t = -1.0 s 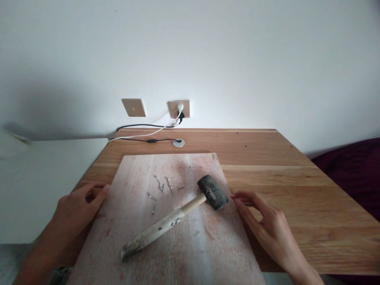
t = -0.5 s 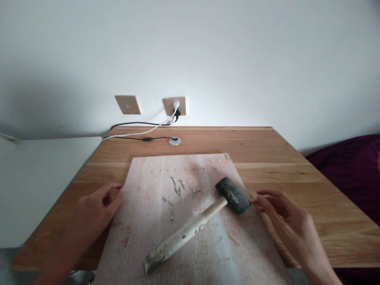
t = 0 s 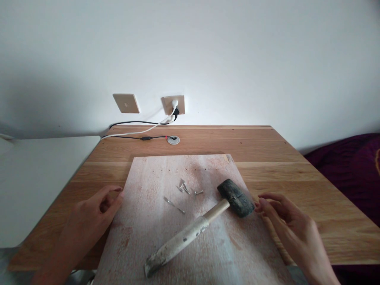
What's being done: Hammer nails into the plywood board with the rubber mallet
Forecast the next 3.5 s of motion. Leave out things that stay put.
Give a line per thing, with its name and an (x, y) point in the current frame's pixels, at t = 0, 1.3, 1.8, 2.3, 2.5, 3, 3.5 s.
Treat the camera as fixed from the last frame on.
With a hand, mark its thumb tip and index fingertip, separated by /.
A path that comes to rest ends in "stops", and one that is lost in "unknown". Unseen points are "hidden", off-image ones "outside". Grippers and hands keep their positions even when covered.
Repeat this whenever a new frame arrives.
rubber mallet: (205, 219) (205, 219) (205, 219) (210, 226) (227, 244) (248, 242) (253, 233)
left hand: (119, 196)/(120, 193) (117, 187)/(118, 189) unknown
right hand: (260, 201)/(258, 199) (263, 224)/(255, 221) unknown

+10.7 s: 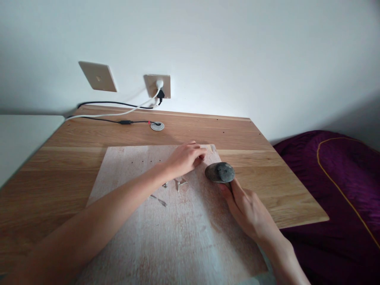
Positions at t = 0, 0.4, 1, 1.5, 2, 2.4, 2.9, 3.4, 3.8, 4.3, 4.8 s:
rubber mallet: (239, 199) (240, 199) (240, 199) (240, 199) (240, 199) (240, 199) (243, 200) (246, 185) (251, 190) (243, 204) (247, 195)
right hand: (222, 185)/(219, 187) (222, 185)/(219, 185) (222, 185)/(219, 187) (222, 185)/(219, 186) (223, 185)/(219, 187) (222, 186)/(219, 187) (224, 182)/(225, 192) (221, 163)/(221, 170) (222, 168)/(225, 175) (217, 175)/(223, 183) (216, 160)/(219, 169)

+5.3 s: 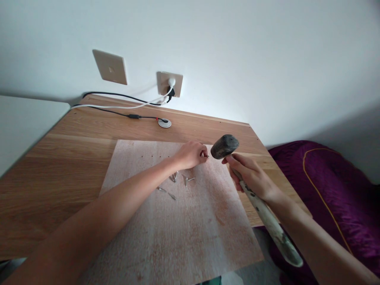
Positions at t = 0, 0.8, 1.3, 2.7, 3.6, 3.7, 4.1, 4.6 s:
rubber mallet: (248, 190) (245, 191) (240, 201) stops
small steel nail: (191, 179) (191, 179) (191, 179) (197, 154) stops
left hand: (205, 158)/(206, 159) (204, 157)/(206, 159) (205, 159)/(205, 159) (196, 154)/(198, 156) stops
right hand: (224, 157)/(224, 166) (223, 157)/(221, 167) (224, 167)/(225, 177) stops

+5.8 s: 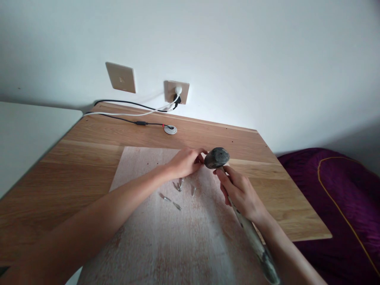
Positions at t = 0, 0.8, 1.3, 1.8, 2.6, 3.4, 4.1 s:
rubber mallet: (237, 208) (238, 210) (237, 211) (238, 212) (235, 221) (237, 215) (241, 220)
right hand: (216, 169)/(217, 181) (217, 172)/(219, 183) (216, 173)/(217, 183) (217, 173)/(216, 183) (220, 183)/(221, 197) (224, 181)/(219, 194) (224, 182)/(220, 197)

